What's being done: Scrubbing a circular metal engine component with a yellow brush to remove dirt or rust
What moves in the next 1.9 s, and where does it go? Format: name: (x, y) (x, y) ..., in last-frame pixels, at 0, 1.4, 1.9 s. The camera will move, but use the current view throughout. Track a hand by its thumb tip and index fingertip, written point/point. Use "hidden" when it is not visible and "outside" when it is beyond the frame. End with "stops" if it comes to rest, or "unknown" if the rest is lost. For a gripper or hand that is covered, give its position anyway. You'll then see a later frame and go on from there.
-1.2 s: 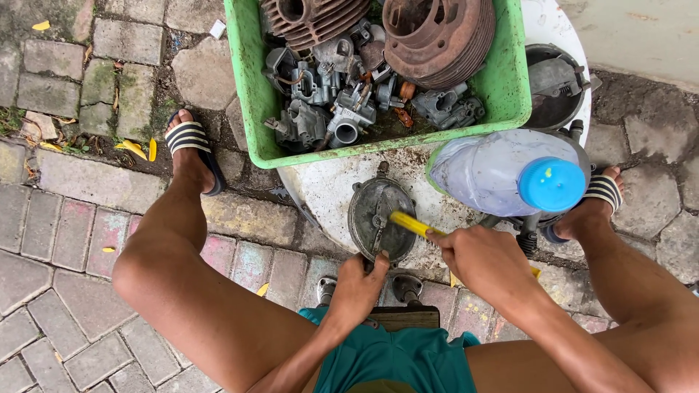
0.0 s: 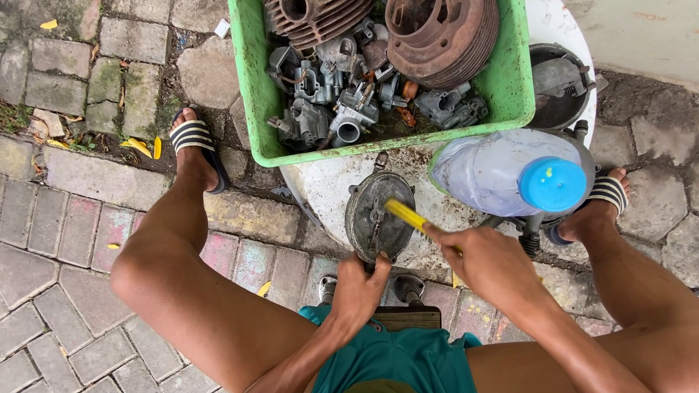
yellow scrub brush: (415, 219) (410, 250) (416, 247)
right hand: (444, 253)/(427, 232) (435, 270)/(412, 260) (450, 271)/(426, 256)

